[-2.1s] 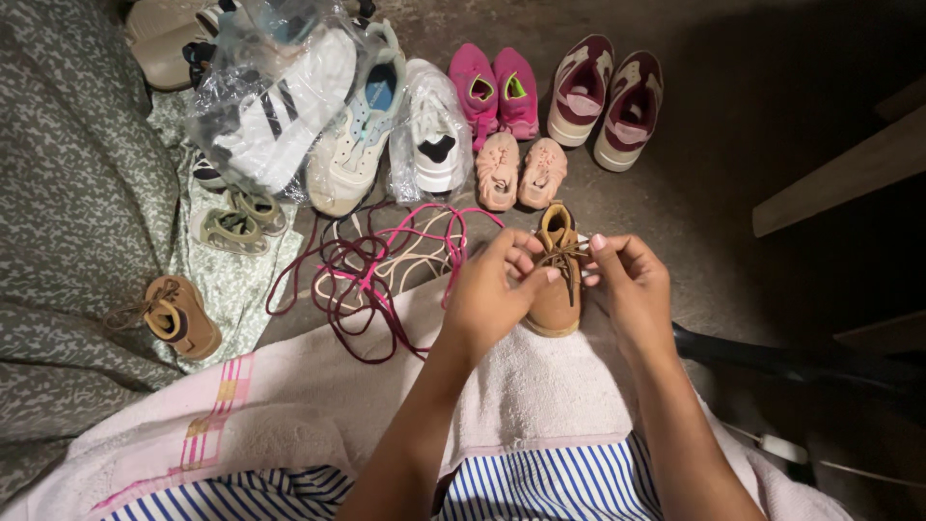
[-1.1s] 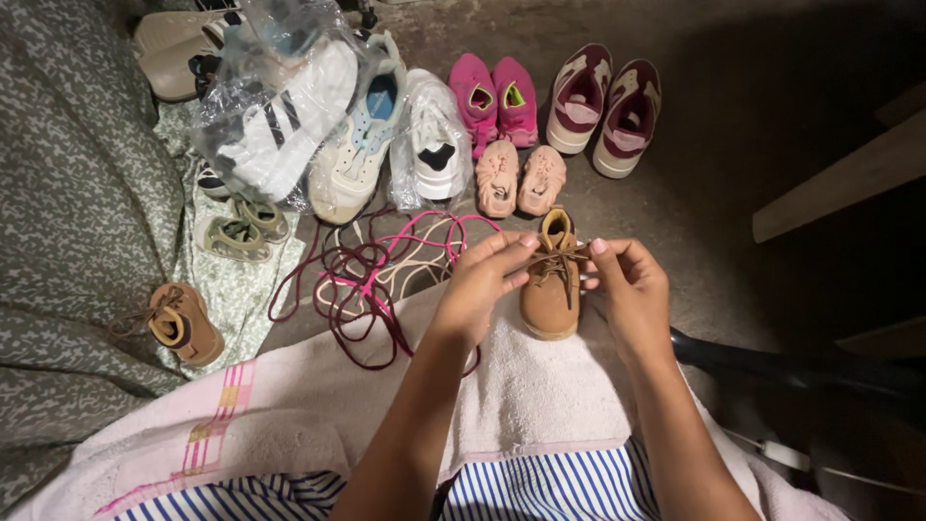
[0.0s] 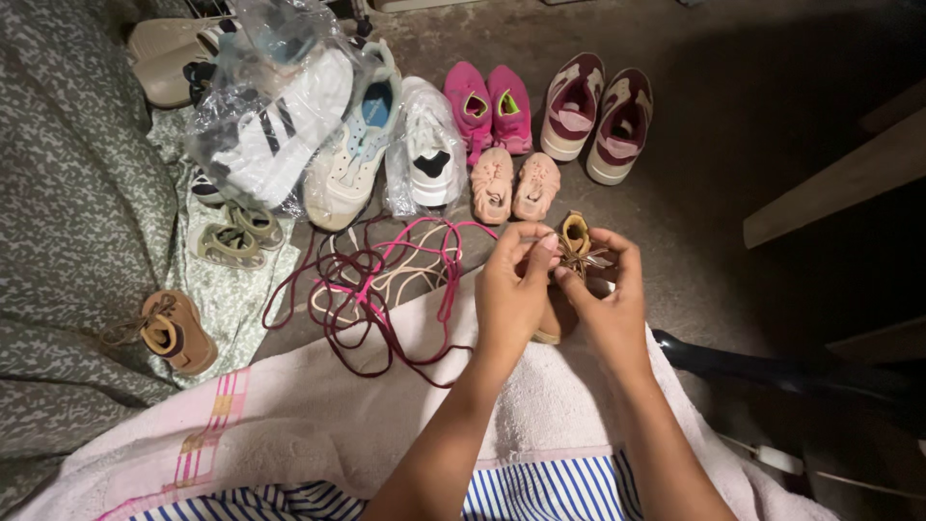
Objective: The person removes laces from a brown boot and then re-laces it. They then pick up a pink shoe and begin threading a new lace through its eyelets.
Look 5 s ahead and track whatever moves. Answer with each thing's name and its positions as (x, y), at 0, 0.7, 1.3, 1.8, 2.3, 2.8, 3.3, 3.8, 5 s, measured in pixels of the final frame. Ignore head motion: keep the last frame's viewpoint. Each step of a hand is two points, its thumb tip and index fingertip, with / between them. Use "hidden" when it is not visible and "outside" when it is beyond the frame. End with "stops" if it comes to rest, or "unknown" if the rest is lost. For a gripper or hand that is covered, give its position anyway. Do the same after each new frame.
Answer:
small brown boot: (561, 282) (534, 278) (300, 268) (232, 281) (241, 249) (229, 280) (222, 269) (206, 273) (196, 272)
small brown boot: (176, 331) (176, 331) (176, 331) (176, 331) (174, 319) (171, 307) (189, 298) (159, 303) (180, 320)
left hand: (549, 240)/(548, 233) (488, 241)/(510, 229) (286, 281)/(234, 253) (179, 319)/(161, 256) (140, 260)/(120, 244) (165, 318)/(153, 308) (174, 304)/(158, 312) (156, 308)/(136, 311) (233, 274)/(234, 261)
right hand: (562, 270)/(593, 232) (568, 279)/(565, 246) (319, 287)/(300, 237) (246, 195)/(230, 193) (233, 233)/(220, 243) (219, 278)/(219, 268) (202, 269)/(209, 253) (225, 245)/(221, 231) (287, 254)/(250, 238)

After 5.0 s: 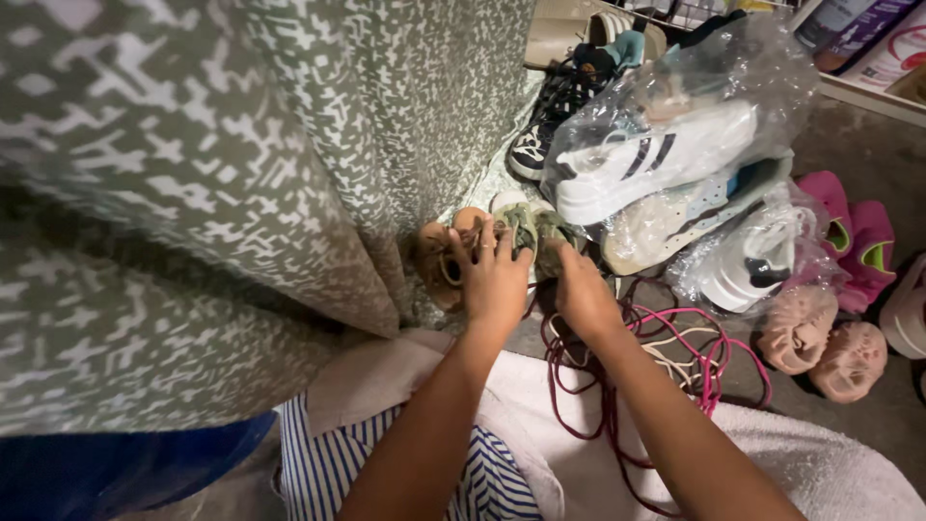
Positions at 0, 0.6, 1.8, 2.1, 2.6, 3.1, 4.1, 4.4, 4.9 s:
small brown boot: (472, 232) (471, 236) (483, 265) stops
small brown boot: (438, 262) (439, 268) (447, 280) stops
olive green baby sneaker: (515, 226) (517, 227) (524, 253) stops
pale pink toddler shoe: (848, 360) (848, 360) (877, 390) (874, 383) (877, 377) outside outside outside outside
left hand: (520, 266)/(525, 254) (533, 272)/(529, 260) (842, 391)/(854, 389) (833, 400)/(833, 380) (868, 410)/(872, 401) (910, 437)/outside (905, 453)/(898, 446) (918, 479)/(923, 477) outside
right hand: (569, 277)/(552, 245) (596, 282)/(591, 251) outside (913, 418)/(925, 397) (888, 407)/(873, 399) outside outside outside outside

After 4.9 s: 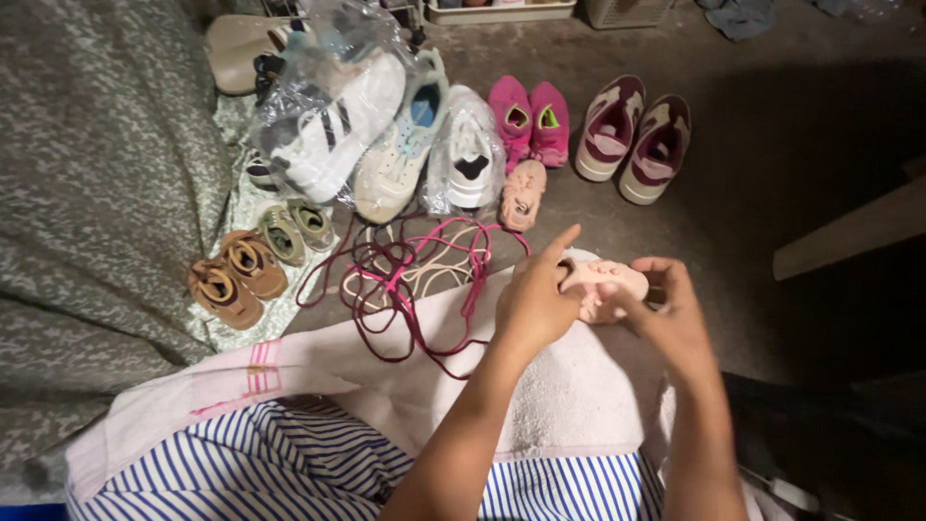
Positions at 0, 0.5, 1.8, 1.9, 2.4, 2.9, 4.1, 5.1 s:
pale peach shoelace: (430, 271) (430, 271) (430, 271) (430, 271) (430, 271) (430, 271) (479, 265) (600, 242)
hot pink shoelace: (441, 253) (441, 253) (441, 253) (441, 253) (441, 253) (441, 253) (467, 288) (445, 261)
left hand: (587, 291)/(572, 224) (588, 287)/(578, 217) (583, 276)/(549, 234) (582, 276)/(552, 238) (582, 274)/(568, 237) (550, 247)/(550, 226) (444, 241)/(452, 232) (439, 237)/(446, 246)
right hand: (611, 289)/(637, 263) (620, 285)/(634, 260) (612, 305)/(616, 282) (615, 297)/(615, 283) (618, 289)/(626, 272) (664, 242)/(647, 248) (488, 265)/(485, 234) (831, 260)/(833, 259)

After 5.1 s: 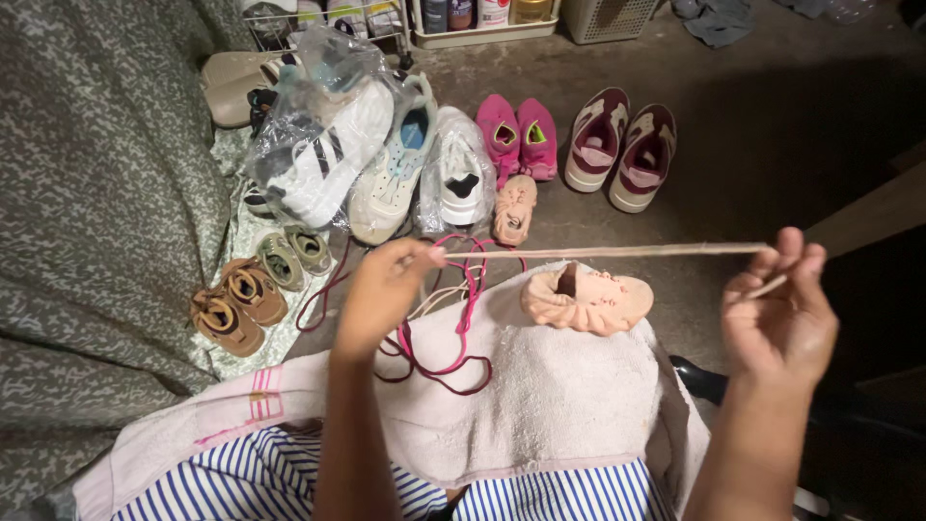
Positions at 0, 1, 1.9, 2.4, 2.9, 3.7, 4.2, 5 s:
pale pink toddler shoe: (586, 298) (610, 298) (611, 294) (533, 214) (379, 124) (328, 54) (370, 73) (396, 87)
pale peach shoelace: (593, 252) (622, 318) (603, 350) (568, 255) (413, 138) (380, 134) (414, 147) (431, 120)
left hand: (434, 254)/(441, 263) (604, 262)/(612, 243) (589, 296)/(587, 288) (530, 253)/(543, 232) (377, 157)/(382, 136) (322, 120)/(370, 89) (365, 133)/(408, 114) (409, 146)/(442, 129)
right hand: (814, 262)/(816, 261) (722, 269)/(707, 251) (646, 281)/(634, 283) (587, 232)/(578, 226) (450, 155)/(440, 151) (394, 134)/(394, 113) (426, 141)/(430, 131) (440, 134)/(445, 103)

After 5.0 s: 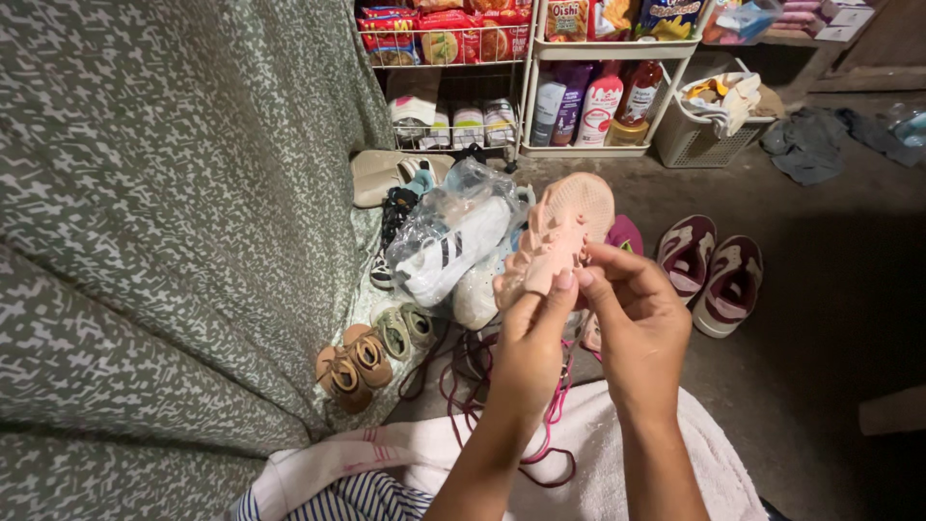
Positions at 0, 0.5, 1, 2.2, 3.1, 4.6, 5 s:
pale pink toddler shoe: (558, 237) (550, 238) (541, 235) (507, 231) (564, 233) (538, 246) (535, 258)
pale peach shoelace: (582, 263) (570, 264) (579, 255) (535, 289) (582, 291) (556, 286) (578, 266)
left hand: (562, 278)/(580, 264) (553, 276)/(572, 278) (544, 273)/(547, 252) (501, 262)/(502, 237) (559, 271)/(564, 248) (546, 302)/(552, 272) (526, 293)/(532, 269)
right hand: (586, 273)/(592, 252) (575, 267)/(578, 260) (635, 246)/(635, 240) (589, 260)/(592, 253) (590, 272)/(620, 256) (565, 267)/(571, 256) (630, 246)/(624, 245)

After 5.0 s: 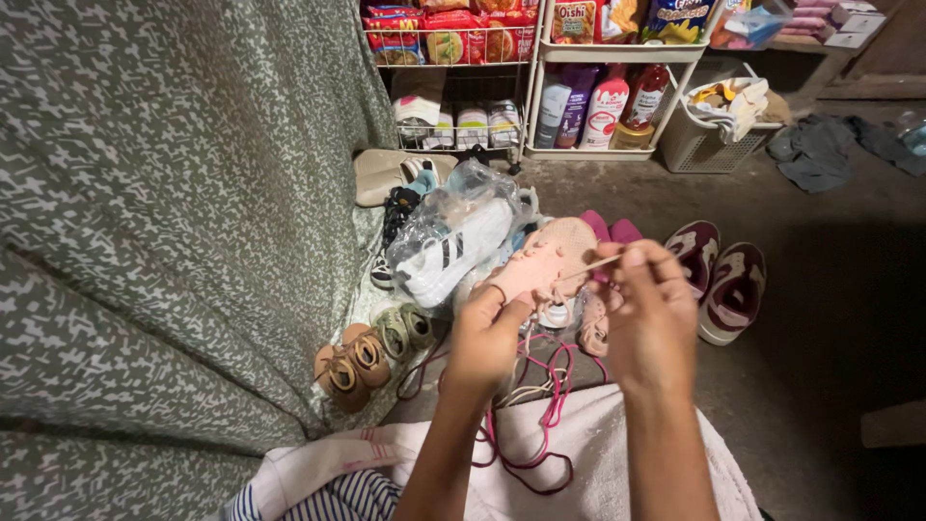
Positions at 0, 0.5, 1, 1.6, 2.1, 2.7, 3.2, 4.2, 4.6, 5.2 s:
pale pink toddler shoe: (538, 262) (518, 262) (501, 256) (503, 247) (527, 255) (539, 252) (554, 252) (558, 259) (557, 259) (551, 271)
pale peach shoelace: (582, 271) (597, 264) (620, 260) (575, 268) (562, 271) (565, 290) (577, 279) stops
left hand: (528, 297)/(535, 273) (505, 297)/(511, 274) (488, 291)/(496, 267) (497, 286)/(499, 263) (521, 298)/(519, 265) (536, 296)/(539, 279) (550, 299)/(552, 282) (554, 309)/(552, 315) (553, 313)/(551, 320) (554, 311)/(548, 299)
right hand: (634, 251)/(629, 250) (733, 241)/(725, 241) (788, 244)/(785, 248) (680, 260)/(681, 251) (594, 268)/(600, 259) (573, 277)/(583, 266) (591, 276)/(633, 265) (595, 279)/(628, 265) (597, 277)/(631, 265) (595, 269)/(617, 251)

